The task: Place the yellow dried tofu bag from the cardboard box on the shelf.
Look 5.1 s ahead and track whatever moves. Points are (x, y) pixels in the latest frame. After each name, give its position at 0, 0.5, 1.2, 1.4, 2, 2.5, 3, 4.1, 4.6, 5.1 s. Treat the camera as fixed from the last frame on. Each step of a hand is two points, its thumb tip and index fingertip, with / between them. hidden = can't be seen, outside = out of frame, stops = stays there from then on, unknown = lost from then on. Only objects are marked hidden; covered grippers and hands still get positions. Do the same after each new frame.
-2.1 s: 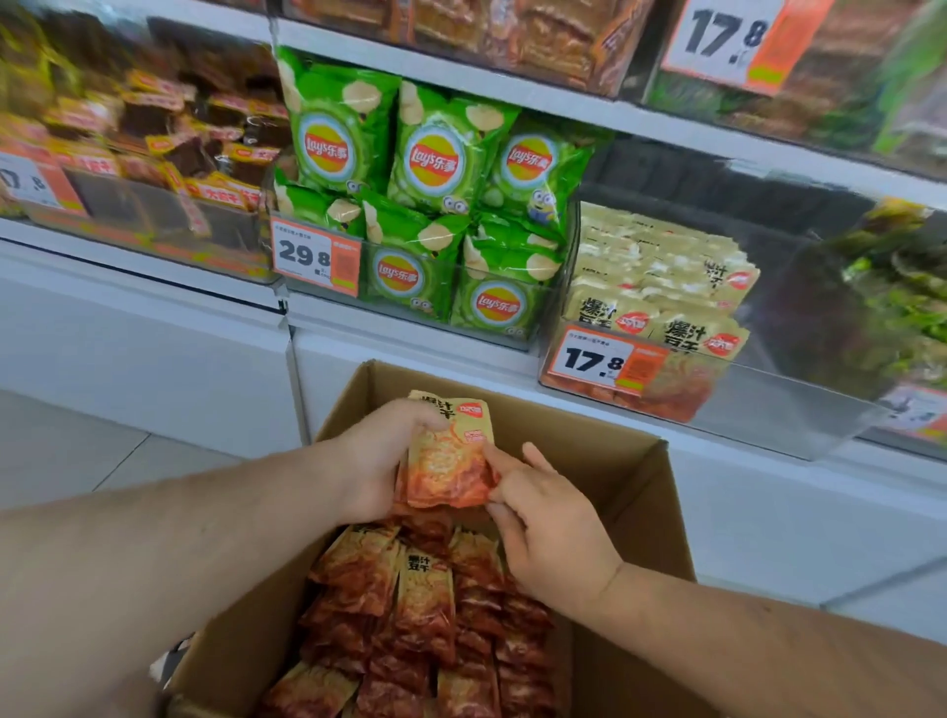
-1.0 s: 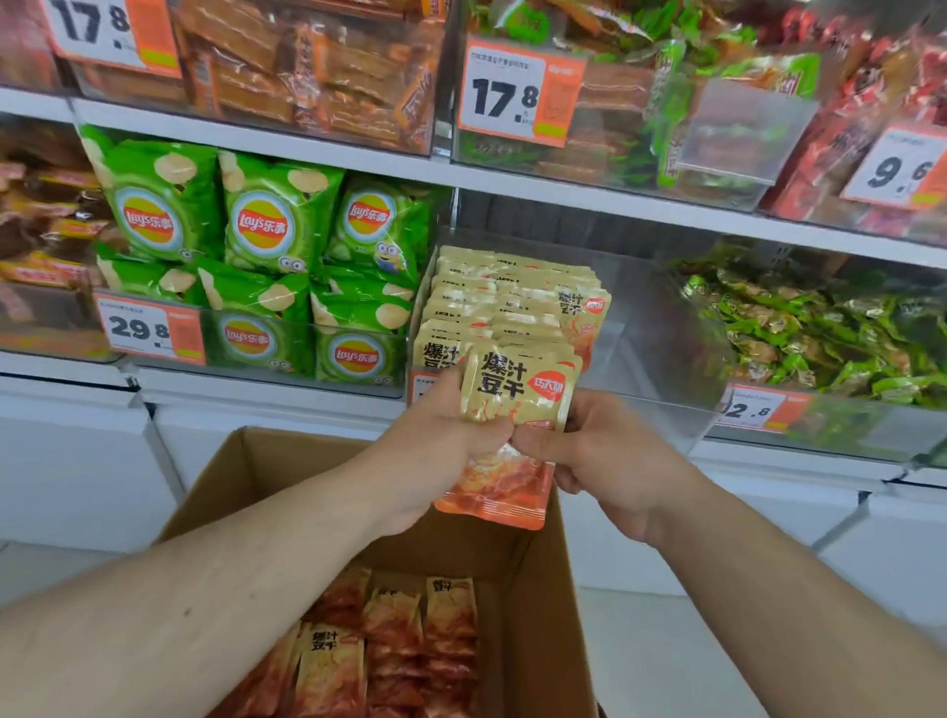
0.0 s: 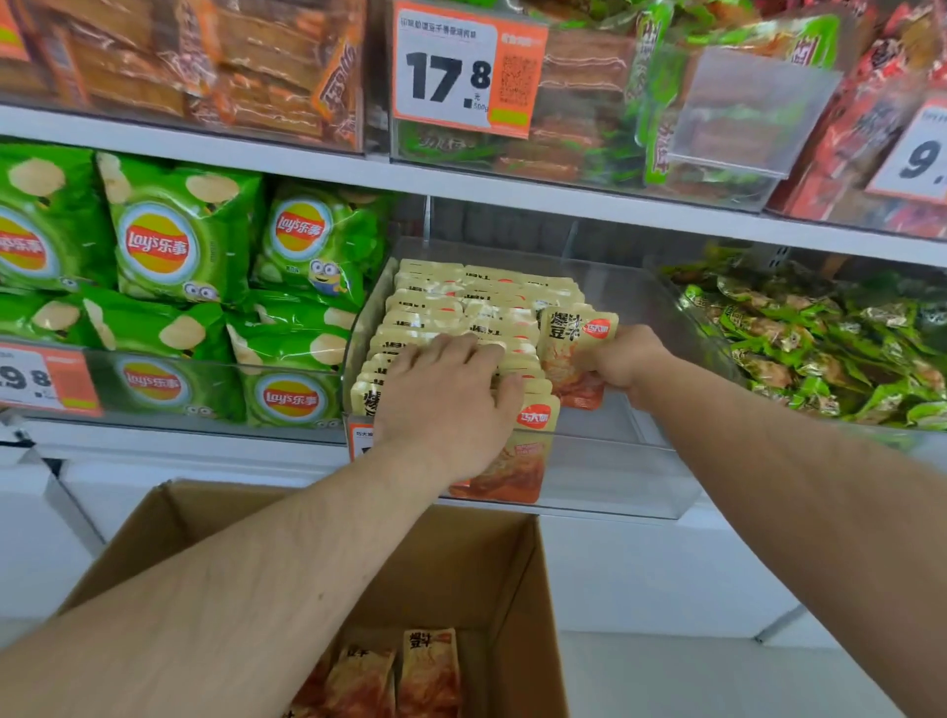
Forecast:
yellow dried tofu bags: hidden hidden hidden hidden hidden hidden (228, 617) (109, 603) (120, 657) (142, 675)
left hand: (512, 369)/(503, 340) (514, 369)/(502, 341) (515, 365)/(503, 337) (518, 360)/(502, 339) (238, 576)/(261, 540) (170, 579)/(192, 563) (184, 606)/(174, 647) (132, 588)/(137, 543) (130, 621)/(135, 614) (252, 594)/(258, 571)
right hand: (572, 366)/(580, 360) (559, 375)/(553, 371) (556, 367)/(555, 366) (574, 365)/(587, 370) (326, 577)/(323, 584) (279, 683)/(283, 676) (282, 599)/(286, 593) (268, 636)/(262, 634) (313, 583)/(298, 602) outside/(248, 699)

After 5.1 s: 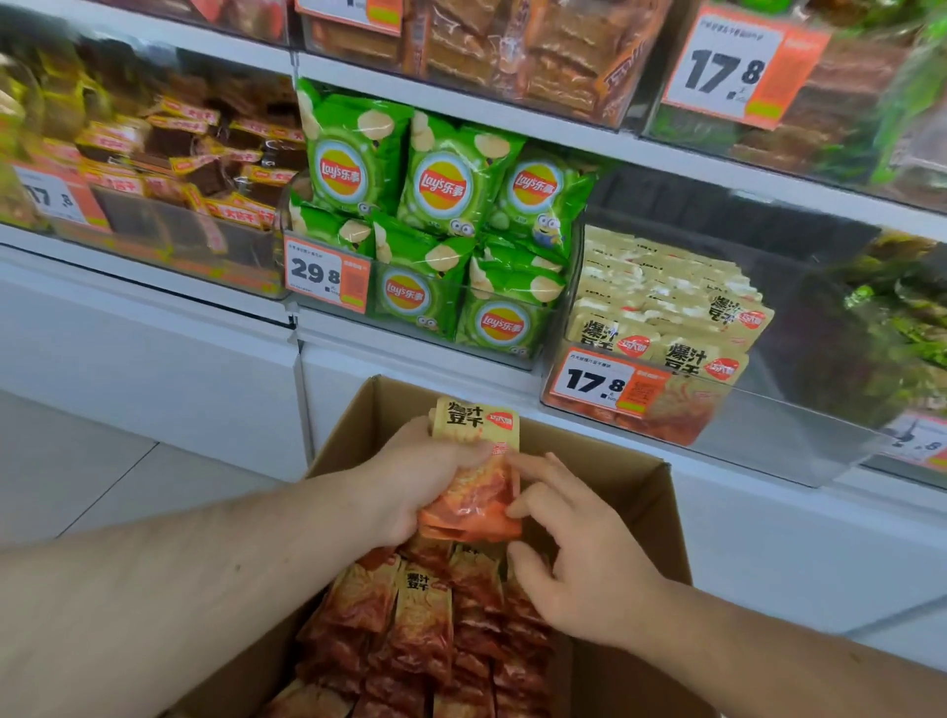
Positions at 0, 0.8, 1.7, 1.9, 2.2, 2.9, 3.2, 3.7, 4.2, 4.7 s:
yellow dried tofu bags: (472, 471) (691, 426) (790, 340) (757, 342) (742, 338) stops
left hand: (496, 453)/(490, 442) (672, 422)/(681, 363) (715, 345)/(700, 308) (718, 345)/(697, 310) (722, 345)/(697, 311) (725, 344)/(698, 310) (714, 347)/(697, 308) (723, 340)/(704, 288) (473, 441)/(485, 412) (391, 450)/(399, 433)
right hand: (510, 538)/(507, 514) (669, 435)/(661, 422) (769, 355)/(771, 343) (740, 356)/(746, 351) (723, 355)/(718, 357) (721, 349)/(707, 349) (717, 341)/(717, 345) (750, 320)/(808, 313) (512, 474)/(515, 481) (406, 532)/(411, 533)

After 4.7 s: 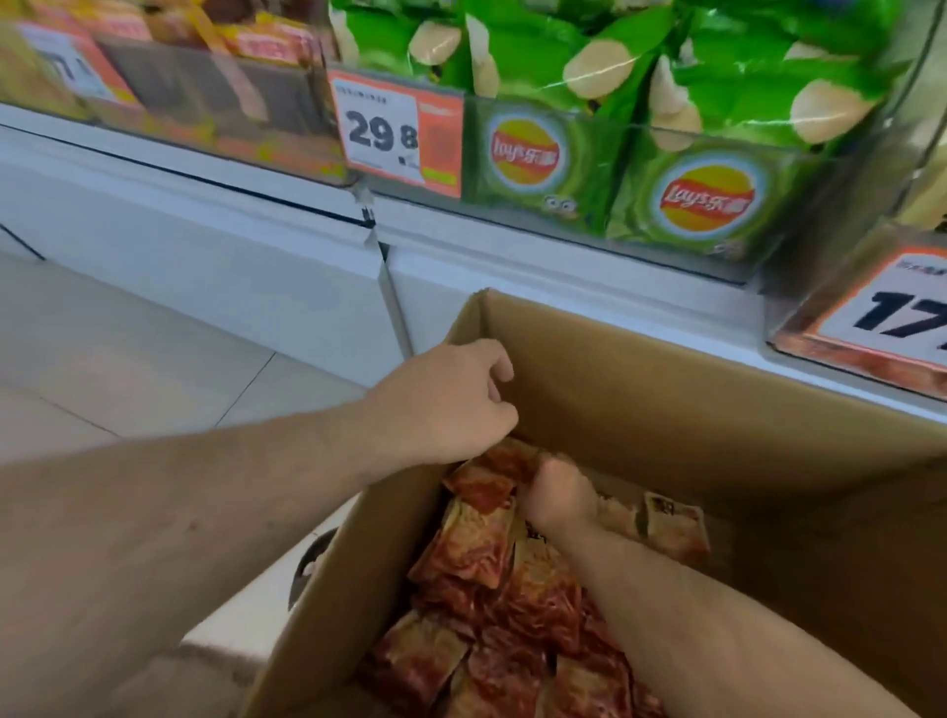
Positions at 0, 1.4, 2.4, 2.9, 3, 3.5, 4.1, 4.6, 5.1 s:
yellow dried tofu bags: hidden (453, 401) (643, 467) (833, 477) (922, 465) outside outside outside outside
left hand: (505, 405)/(515, 377) (462, 393)/(454, 353) (686, 412)/(676, 444) (926, 508)/(887, 376) outside outside outside outside outside
right hand: (524, 477)/(530, 476) (534, 485)/(517, 474) (727, 582)/(723, 571) (940, 547)/(859, 460) outside/(927, 428) outside outside outside outside

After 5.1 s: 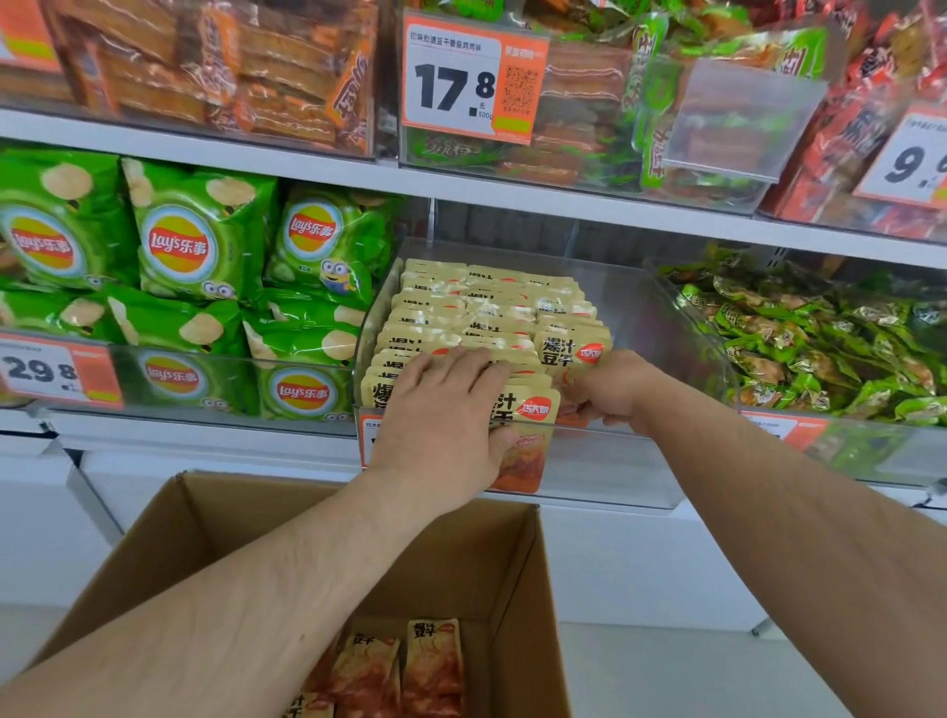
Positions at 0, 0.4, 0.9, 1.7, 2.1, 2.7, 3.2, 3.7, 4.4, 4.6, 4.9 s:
yellow dried tofu bags: hidden hidden hidden hidden (214, 620) (83, 655) (97, 653) (175, 644) (239, 576) (326, 535) (464, 450)
left hand: (520, 415)/(511, 341) (523, 415)/(511, 340) (411, 510)/(424, 455) (194, 638)/(212, 616) (194, 605)/(185, 656) (130, 629)/(134, 606) (143, 625)/(140, 607) (196, 592)/(219, 602) (290, 532)/(298, 484) (364, 510)/(366, 449) (490, 435)/(485, 378)
right hand: (572, 390)/(569, 392) (567, 381)/(581, 386) (443, 464)/(448, 472) outside (262, 622)/(262, 612) outside (266, 678)/(267, 690) (297, 632)/(295, 653) (281, 575)/(318, 492) (354, 525)/(358, 480) (476, 455)/(463, 418)

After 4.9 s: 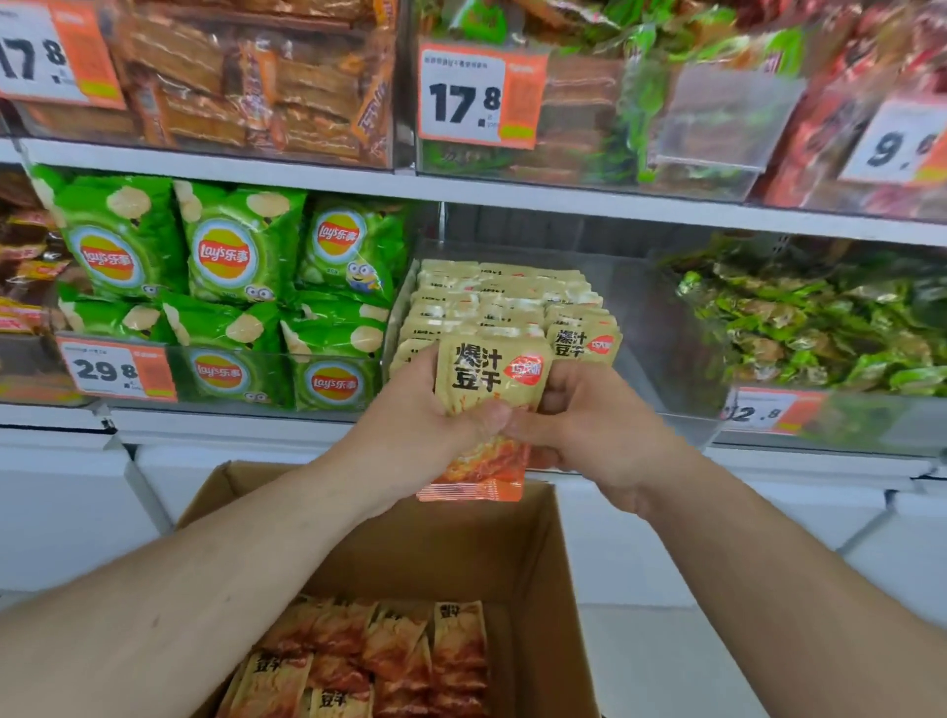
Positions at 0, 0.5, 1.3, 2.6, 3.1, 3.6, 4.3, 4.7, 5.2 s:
yellow dried tofu bags: (484, 417) (646, 320) (586, 369) stops
yellow dried tofu bags: hidden hidden hidden hidden hidden hidden (207, 586) (212, 623) (213, 633)
left hand: (506, 409)/(499, 358) (521, 432)/(525, 354) (519, 432)/(518, 353) (425, 519)/(439, 451) (257, 600)/(275, 562) (236, 614)/(250, 592) (229, 602)/(231, 583) (228, 635)/(239, 612) (228, 629)/(237, 617)
right hand: (494, 426)/(481, 396) (645, 335)/(650, 312) (585, 379)/(595, 374) (471, 442)/(470, 440) (368, 643)/(370, 652) (351, 644)/(354, 637) (300, 673)/(300, 637) outside (375, 588)/(372, 598)

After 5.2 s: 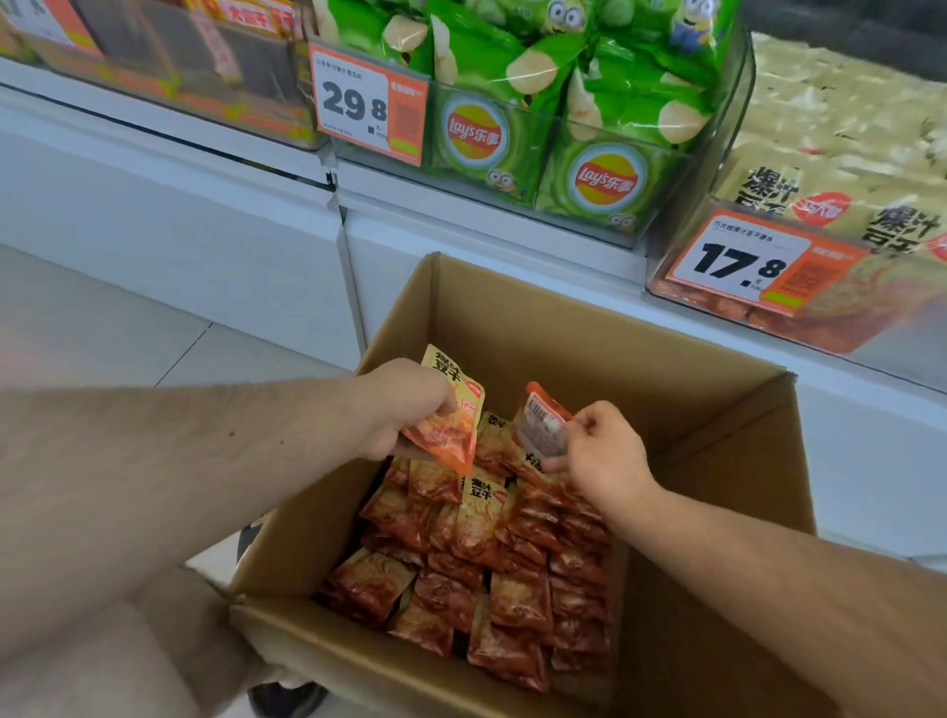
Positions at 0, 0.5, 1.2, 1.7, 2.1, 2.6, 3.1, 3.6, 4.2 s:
yellow dried tofu bags: (447, 410) (552, 415) (813, 358) outside outside outside outside outside hidden
left hand: (449, 410)/(452, 403) (522, 386)/(545, 403) (768, 352)/(783, 297) outside (835, 308)/(903, 196) (843, 304)/(930, 179) (860, 292)/outside (785, 378)/(832, 288) (538, 450)/(545, 421)
right hand: (572, 417)/(568, 425) (600, 456)/(611, 464) (780, 359)/(773, 330) outside outside outside (917, 267)/(917, 265) outside (577, 472)/(594, 485)

